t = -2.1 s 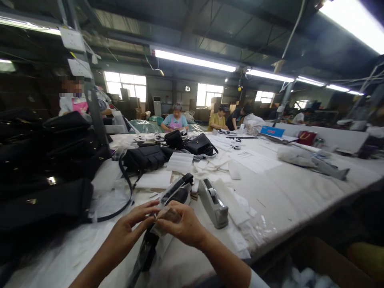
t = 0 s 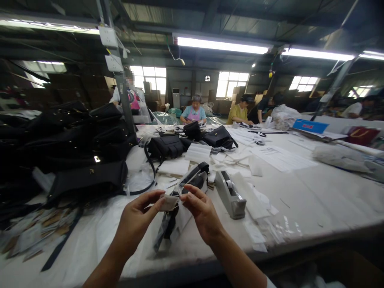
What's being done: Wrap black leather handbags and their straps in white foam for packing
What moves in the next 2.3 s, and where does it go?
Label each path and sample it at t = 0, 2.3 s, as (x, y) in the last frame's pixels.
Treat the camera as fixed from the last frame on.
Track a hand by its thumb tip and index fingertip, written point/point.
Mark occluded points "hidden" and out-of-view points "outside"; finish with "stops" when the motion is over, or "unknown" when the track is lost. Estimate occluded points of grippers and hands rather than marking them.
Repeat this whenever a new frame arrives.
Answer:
black handbag with foam-wrapped strap: (182, 204) (193, 212)
left hand: (166, 199)/(164, 194) (186, 224)/(190, 215)
right hand: (188, 194)/(186, 187) (206, 197)/(203, 193)

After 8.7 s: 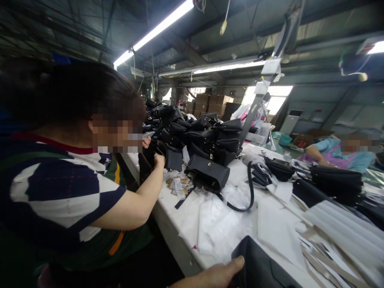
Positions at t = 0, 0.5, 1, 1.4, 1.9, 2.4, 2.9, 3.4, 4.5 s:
black handbag with gold clasp: (264, 268) (299, 281) outside outside outside outside outside outside outside
left hand: (239, 253)/(247, 284) outside outside outside unknown

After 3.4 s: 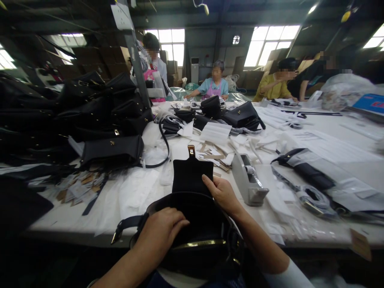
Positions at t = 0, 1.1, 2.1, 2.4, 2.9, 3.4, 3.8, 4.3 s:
black handbag with gold clasp: (193, 228) (186, 208) (189, 197) (186, 196) (189, 194) (188, 193) stops
left hand: (185, 220)/(186, 227) (193, 190)/(195, 189) (179, 196)/(182, 190) (171, 221)/(184, 194) (171, 207)/(187, 199) (185, 210)/(190, 206) (185, 205)/(187, 206) (185, 205)/(187, 206)
right hand: (203, 176)/(211, 190) (236, 182)/(216, 173) (221, 195)/(219, 181) (209, 220)/(194, 193) (210, 212)/(196, 200) (201, 224)/(195, 204) (197, 197)/(194, 193) (188, 191)/(192, 196)

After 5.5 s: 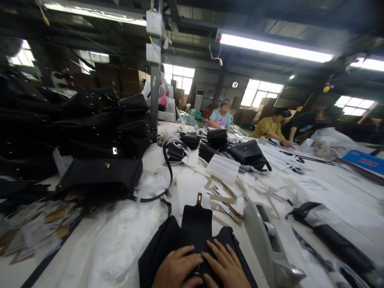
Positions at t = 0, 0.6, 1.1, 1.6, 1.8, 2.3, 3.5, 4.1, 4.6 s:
black handbag with gold clasp: (195, 252) hidden hidden hidden (194, 264) (187, 265) (197, 260) stops
white foam sheet: (223, 168) (223, 168) (222, 167) (202, 209) (198, 237) (214, 248) (195, 249) (195, 252) (193, 248)
right hand: (208, 273)/(200, 252) (175, 167)/(172, 166) (235, 161)/(239, 161) (210, 222)/(199, 211) (198, 278)/(190, 254) (208, 265)/(203, 246) (197, 259)/(194, 236) outside/(211, 254) outside/(208, 257)

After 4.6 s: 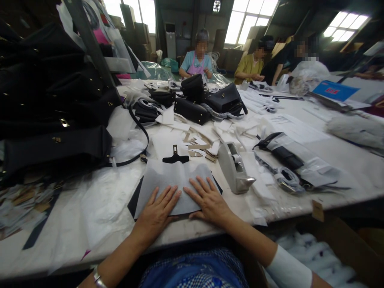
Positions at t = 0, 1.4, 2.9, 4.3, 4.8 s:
left hand: (175, 213)/(180, 194) (180, 201)/(178, 189) (175, 201)/(178, 198) stops
right hand: (189, 220)/(185, 190) (189, 205)/(181, 189) (189, 206)/(179, 197) (187, 205)/(177, 195) (184, 164)/(179, 160)

